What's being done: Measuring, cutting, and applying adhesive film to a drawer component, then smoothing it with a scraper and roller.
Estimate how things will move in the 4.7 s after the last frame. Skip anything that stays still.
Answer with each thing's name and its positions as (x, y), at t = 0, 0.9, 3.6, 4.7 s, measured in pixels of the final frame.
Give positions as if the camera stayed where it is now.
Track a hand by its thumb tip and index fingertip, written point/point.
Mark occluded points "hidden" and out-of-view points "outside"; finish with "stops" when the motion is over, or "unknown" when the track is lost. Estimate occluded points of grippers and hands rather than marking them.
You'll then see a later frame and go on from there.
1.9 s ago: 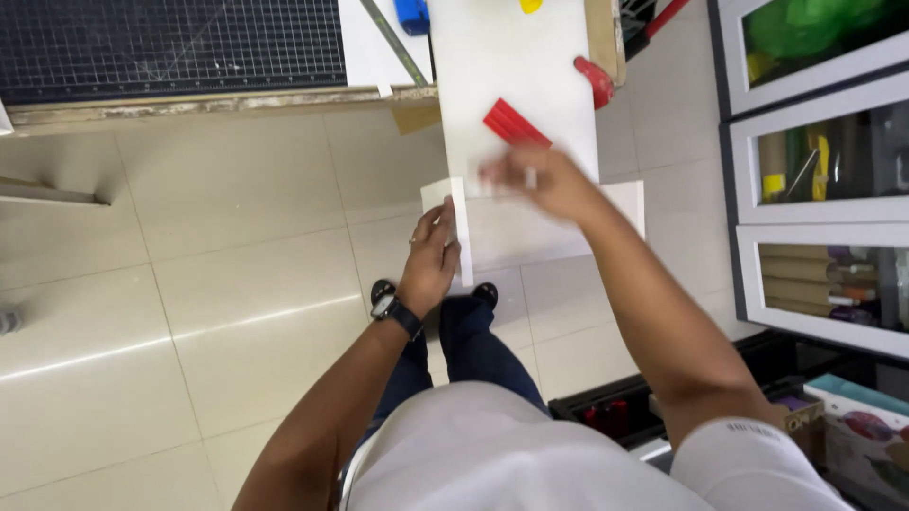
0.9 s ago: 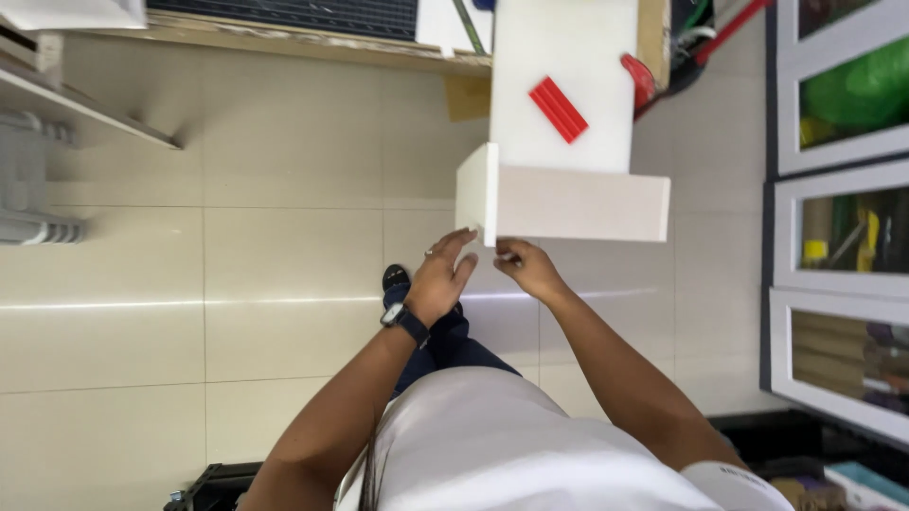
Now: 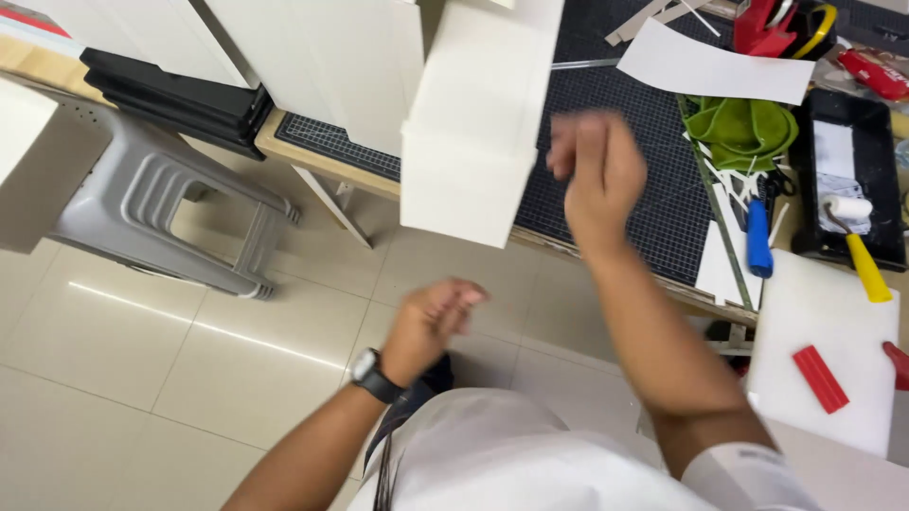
left hand: (481, 309)/(487, 310) outside outside outside
right hand: (584, 132)/(557, 137) outside outside outside

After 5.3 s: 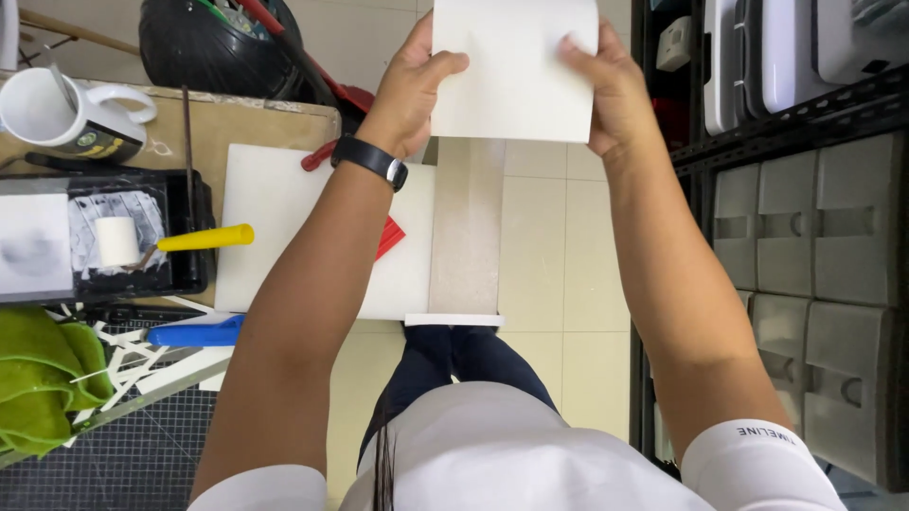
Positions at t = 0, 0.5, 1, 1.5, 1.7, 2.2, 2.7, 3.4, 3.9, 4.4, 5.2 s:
white adhesive film sheet: (514, 68) (492, 163) (470, 209) (465, 223) (465, 224) (463, 231) stops
left hand: (466, 59)/(459, 3) (454, 150)/(420, 103) (437, 254)/(409, 215) (420, 287)/(395, 245) (417, 289)/(395, 249) (414, 291)/(393, 250) (415, 293)/(395, 252) (413, 292)/(398, 252) stops
right hand: (561, 45)/(567, 12) (527, 151)/(530, 110) (492, 271)/(501, 244) (489, 294)/(497, 297) stops

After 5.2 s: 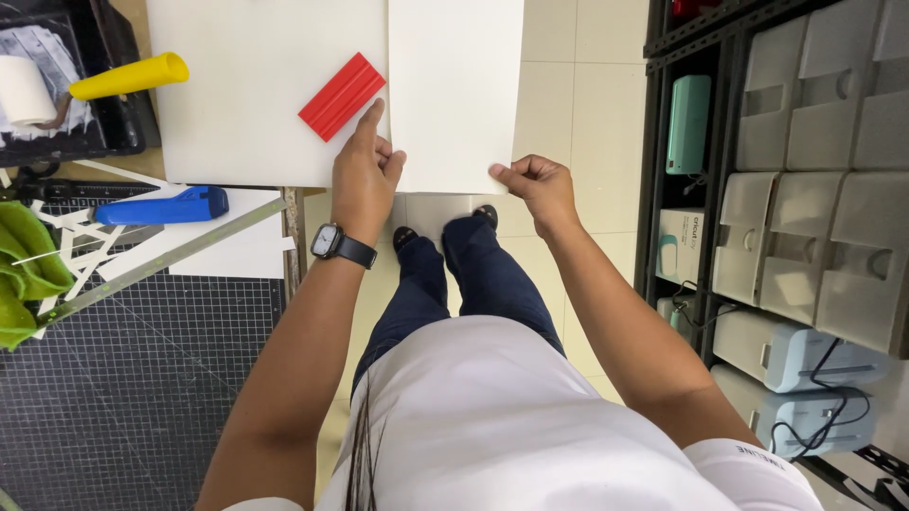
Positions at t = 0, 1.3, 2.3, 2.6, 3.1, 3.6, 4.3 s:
white U-shaped drawer component: (440, 207) (440, 207) (440, 207) (440, 207) hidden hidden (447, 69)
white adhesive film sheet: (454, 89) (455, 90) (454, 87) (453, 64) (446, 46) (445, 19) (446, 58)
red plastic scraper: (341, 97) (341, 97) (341, 97) (341, 97) (341, 97) (328, 100) (398, 182)
left hand: (395, 155)/(376, 108) (392, 151)/(376, 111) (405, 150)/(407, 108) (493, 135)/(483, 85) (506, 142)/(462, 79) (494, 151)/(451, 109) (450, 210)/(417, 196)
right hand: (495, 169)/(505, 173) (493, 171)/(504, 175) (491, 173)/(503, 176) (494, 157)/(503, 152) (437, 64)/(415, 12) (351, 91)/(318, 63) (415, 162)/(404, 164)

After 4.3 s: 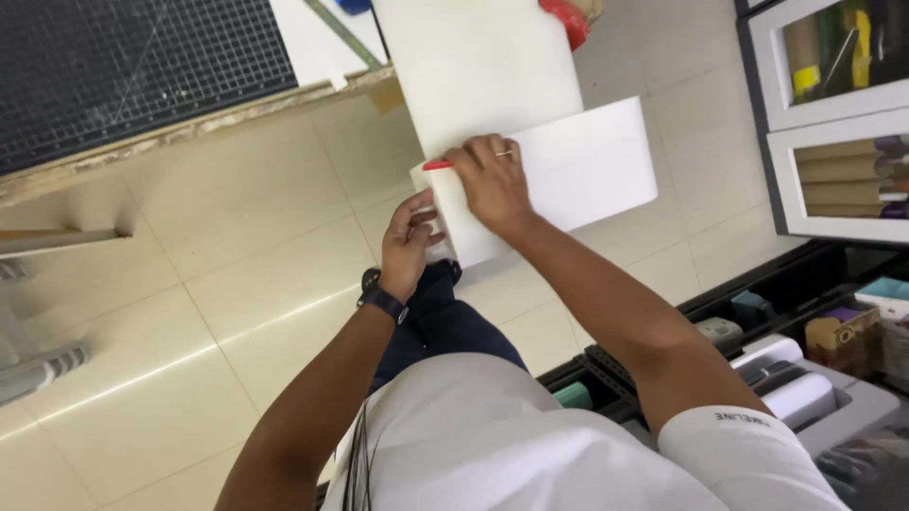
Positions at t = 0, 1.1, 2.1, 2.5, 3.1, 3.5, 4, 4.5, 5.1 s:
white U-shaped drawer component: (540, 177) (530, 178) (519, 177) (529, 181) (538, 174) (540, 177) (535, 182) (549, 177) (546, 179)
red plastic scraper: (439, 165) (456, 239) (585, 143) (615, 136) (496, 221) (474, 190) (596, 166) (652, 178) (590, 197)
left hand: (425, 226)/(425, 192) (422, 235)/(429, 191) (421, 232)/(429, 188) (432, 206)/(430, 191) (436, 205)/(426, 191) (423, 201)/(425, 190) (459, 215)/(419, 180) (518, 245)/(517, 201) (494, 246)/(494, 193)
right hand: (457, 177)/(452, 168) (473, 232)/(468, 227) (570, 170)/(580, 150) (590, 159)/(604, 143) (513, 236)/(515, 220) (501, 217)/(502, 197) (577, 187)/(593, 174) (632, 197)/(655, 179) (580, 215)/(588, 193)

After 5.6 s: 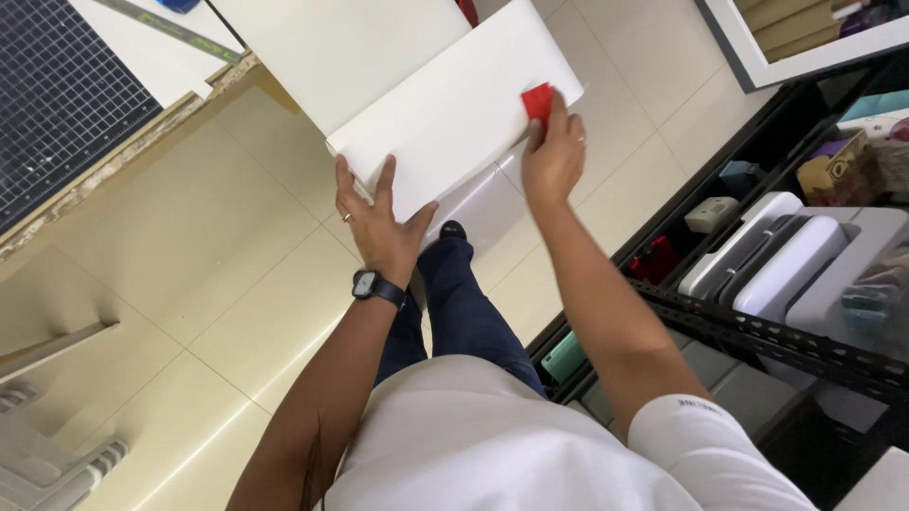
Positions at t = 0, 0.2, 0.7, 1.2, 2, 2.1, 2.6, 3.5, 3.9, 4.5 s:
white U-shaped drawer component: (454, 116) (456, 119) (457, 117) (450, 117) (443, 121) (451, 118) (458, 118) (404, 147) (406, 145) (419, 134)
white adhesive film sheet: (456, 112) (457, 115) (458, 113) (453, 114) (446, 118) (454, 115) (460, 115) (407, 141) (407, 140) (421, 127)
red plastic scraper: (537, 102) (429, 188) (476, 151) (419, 176) (450, 73) (510, 41) (494, 109) (502, 113) (518, 107) (461, 151)
left hand: (435, 206)/(391, 161) (429, 204)/(381, 161) (429, 211)/(343, 185) (427, 216)/(346, 181) (429, 214)/(342, 178) (429, 214)/(340, 178) (427, 215)/(334, 177) (465, 177)/(453, 146) (463, 175)/(449, 128) (465, 175)/(449, 124)
right hand: (528, 134)/(536, 107) (459, 196)/(447, 167) (470, 182)/(459, 157) (447, 185)/(434, 164) (465, 95)/(477, 81) (501, 77)/(515, 50) (493, 133)/(498, 131) (513, 127)/(522, 95) (522, 134)/(520, 107) (489, 157)/(482, 136)

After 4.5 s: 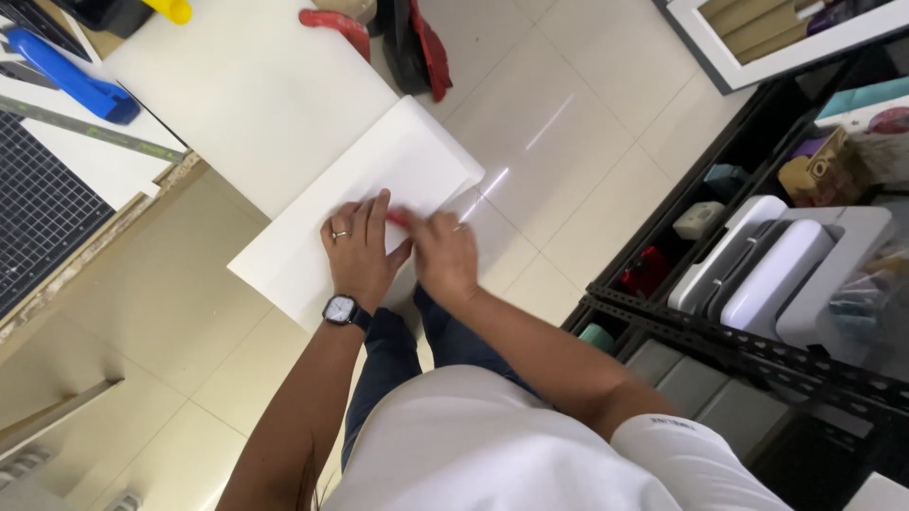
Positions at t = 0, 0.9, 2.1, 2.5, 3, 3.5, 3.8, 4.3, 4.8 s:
white U-shaped drawer component: (358, 206) (351, 217) (350, 228) (369, 212) (386, 198) (390, 190) (385, 191) (385, 196) (381, 187)
white adhesive film sheet: (359, 199) (350, 213) (349, 226) (370, 210) (387, 195) (392, 186) (388, 186) (386, 193) (382, 183)
red plastic scraper: (399, 219) (432, 131) (343, 168) (341, 187) (323, 206) (323, 258) (293, 224) (392, 134) (422, 120)
left hand: (410, 237)/(384, 196) (416, 140)/(423, 107) (382, 272)/(296, 251) (383, 272)/(260, 279) (396, 264)/(294, 262) stops
right hand: (427, 221)/(418, 202) (445, 135)/(441, 126) (362, 173)/(343, 160) (356, 181)/(343, 177) (343, 208)/(330, 204) (332, 245)/(321, 247) (309, 221)/(295, 219) (406, 144)/(390, 130) (419, 151)/(425, 129)

